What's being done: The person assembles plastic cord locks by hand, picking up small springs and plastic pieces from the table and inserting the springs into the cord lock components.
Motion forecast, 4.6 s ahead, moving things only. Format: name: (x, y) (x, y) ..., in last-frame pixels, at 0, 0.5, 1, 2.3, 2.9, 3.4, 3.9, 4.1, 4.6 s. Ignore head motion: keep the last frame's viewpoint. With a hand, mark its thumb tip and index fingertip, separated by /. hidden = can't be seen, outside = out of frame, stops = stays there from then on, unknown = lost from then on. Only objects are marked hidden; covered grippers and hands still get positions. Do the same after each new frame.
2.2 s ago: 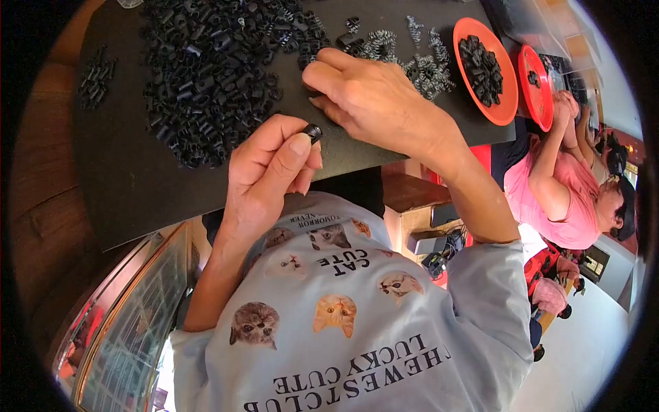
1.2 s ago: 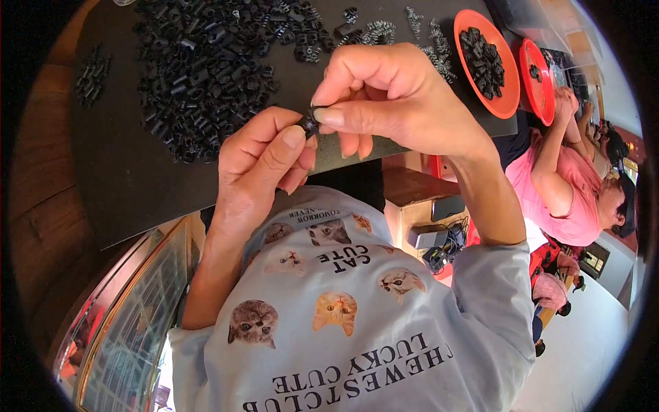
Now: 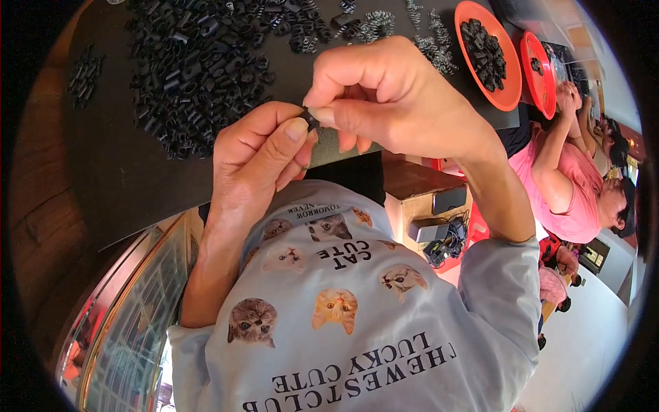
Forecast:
black plastic cord lock housing: (308, 121) (312, 120) (300, 104) hidden hidden hidden hidden hidden hidden
black plastic cord lock plunger: (310, 112) (314, 112) (299, 96) hidden hidden hidden hidden hidden hidden
black plastic cord lock housing: hidden hidden hidden hidden (335, 15) (329, 12) (313, 70) (304, 108) (300, 109)
left hand: (297, 117)/(314, 127) (299, 121)/(316, 127) (287, 107)/(310, 105) (284, 116)/(308, 124) (297, 119)/(316, 129) (301, 116)/(317, 126) (293, 102)/(310, 118) (300, 113)/(310, 118) (289, 114)/(305, 116)
right hand: (330, 115)/(330, 124) (333, 111)/(331, 116) (316, 97)/(315, 98) (487, 46)/(495, 49) (351, 19)/(346, 8) (347, 11)/(349, 4) (333, 120)/(321, 95) (355, 104)/(342, 76) (386, 59)/(383, 46)

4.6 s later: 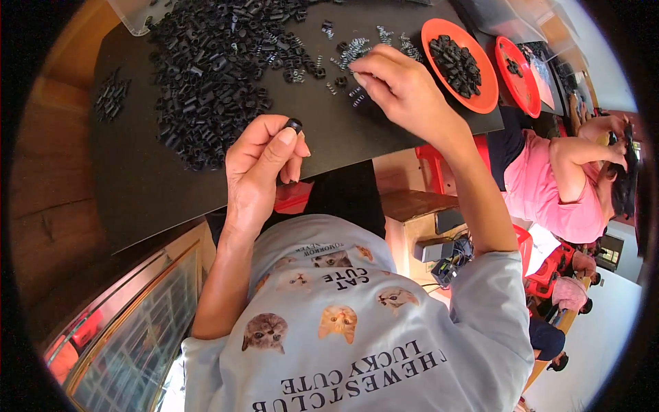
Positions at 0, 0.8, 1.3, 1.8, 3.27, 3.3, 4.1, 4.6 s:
small metal spring: hidden (320, 84) (291, 116) hidden hidden hidden hidden hidden
right hand: (363, 80)/(359, 69) (323, 78)/(322, 78) (300, 113)/(298, 110) (321, 132)/(297, 116) (327, 102)/(323, 93) (323, 106)/(319, 99) (318, 121)/(319, 124) (308, 109)/(312, 121)

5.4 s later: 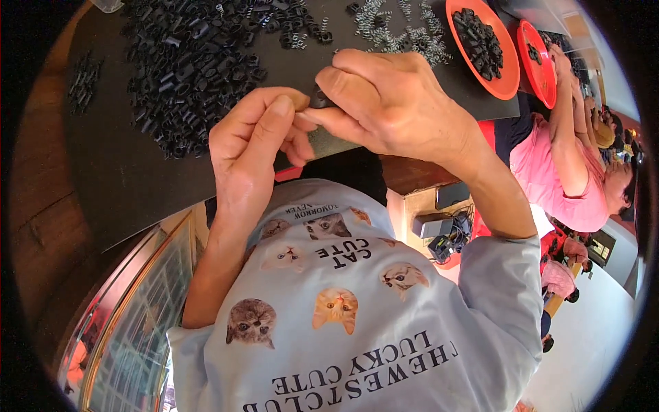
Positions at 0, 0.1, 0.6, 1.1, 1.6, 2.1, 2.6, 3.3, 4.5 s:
black plastic cord lock housing: (320, 100) (337, 93) hidden hidden hidden hidden hidden hidden hidden
black plastic cord lock housing: hidden hidden hidden hidden (288, 10) (285, 55) (293, 101) (302, 104) (291, 103)
small metal spring: hidden hidden hidden hidden hidden hidden hidden outside (287, 87)
left hand: (282, 98)/(304, 102) (282, 102)/(306, 111) (299, 109)/(316, 119) (304, 118)/(316, 126) (304, 118)/(315, 126) (281, 97)/(304, 95) (285, 101)/(301, 133) (293, 109)/(308, 128) (280, 107)/(306, 119)
right hand: (320, 120)/(351, 99) (331, 111)/(363, 94) (471, 26)/(480, 22) (332, 7)/outside (300, 11)/(305, 2) (298, 67)/(290, 48) (327, 82)/(319, 62) outside (306, 90)/(285, 81)

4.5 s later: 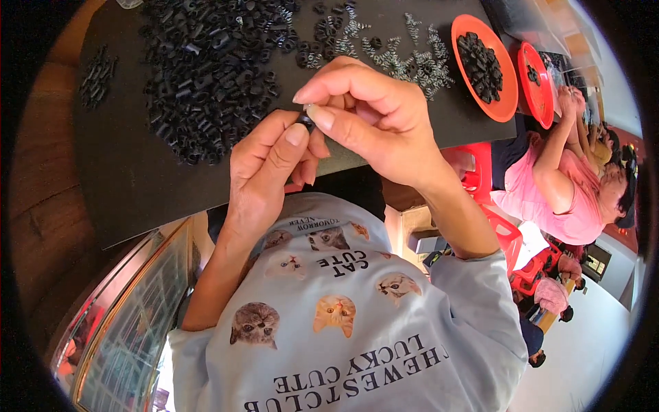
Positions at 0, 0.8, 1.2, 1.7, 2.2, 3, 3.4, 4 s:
black plastic cord lock plunger: hidden hidden (371, 38) (375, 36) (328, 102) (315, 121) (314, 121) (320, 113)
right hand: (323, 112)/(305, 103) (393, 29)/(384, 19) (379, 42)/(382, 36) (376, 47)/(375, 40) (338, 106)/(332, 99) (331, 124)/(329, 127) (331, 126)/(331, 126) (318, 165)/(349, 127)

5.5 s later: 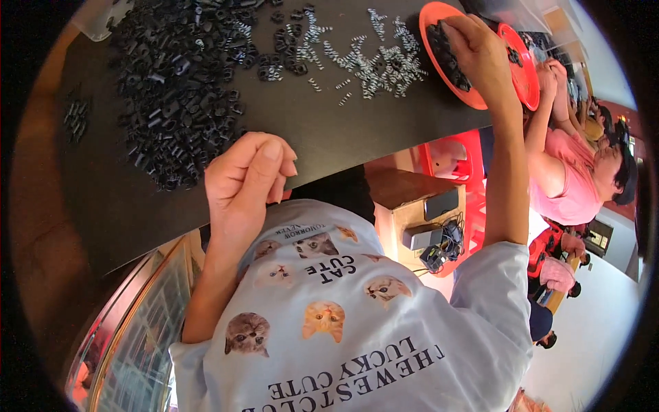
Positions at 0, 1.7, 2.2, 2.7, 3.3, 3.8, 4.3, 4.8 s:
black plastic cord lock housing: hidden (269, 47) (261, 53) (263, 61) (275, 134) (270, 132) (274, 133) (282, 137)
small metal spring: hidden hidden hidden hidden hidden hidden (286, 25) (277, 129)
right hand: (447, 28)/(446, 21) (284, 46)/(277, 36) (274, 50)/(265, 39) (274, 65)/(273, 52) (293, 135)/(281, 115) (303, 20)/(307, 14) (305, 28)/(302, 20) (286, 126)/(285, 124)

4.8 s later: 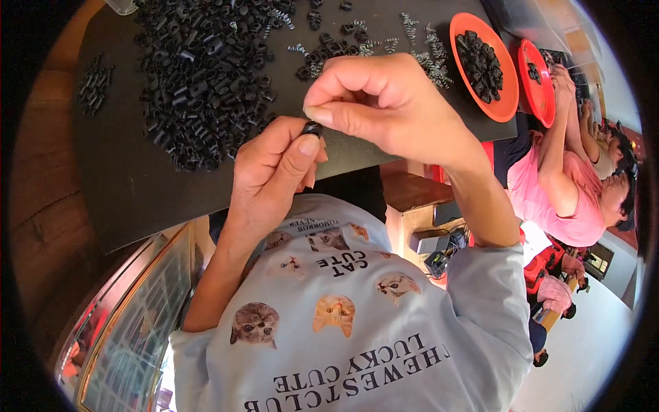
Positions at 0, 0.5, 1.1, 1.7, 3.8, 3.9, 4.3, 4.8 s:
black plastic cord lock housing: (312, 129) (308, 134) (307, 134) (314, 138) (317, 143) (316, 142) (315, 142) (320, 127)
black plastic cord lock plunger: hidden hidden hidden (342, 4) (317, 134) (317, 133) (315, 136) (325, 123)
left hand: (312, 136)/(319, 146) (308, 139)/(318, 147) (301, 135)/(313, 152) (312, 146)/(317, 152) stops
right hand: (320, 117)/(317, 115) (352, 146)/(316, 123) (340, 7)/outside (349, 8)/outside (331, 134)/(332, 136) (332, 133)/(333, 135) (339, 137)/(342, 134) (329, 149)/(342, 123)

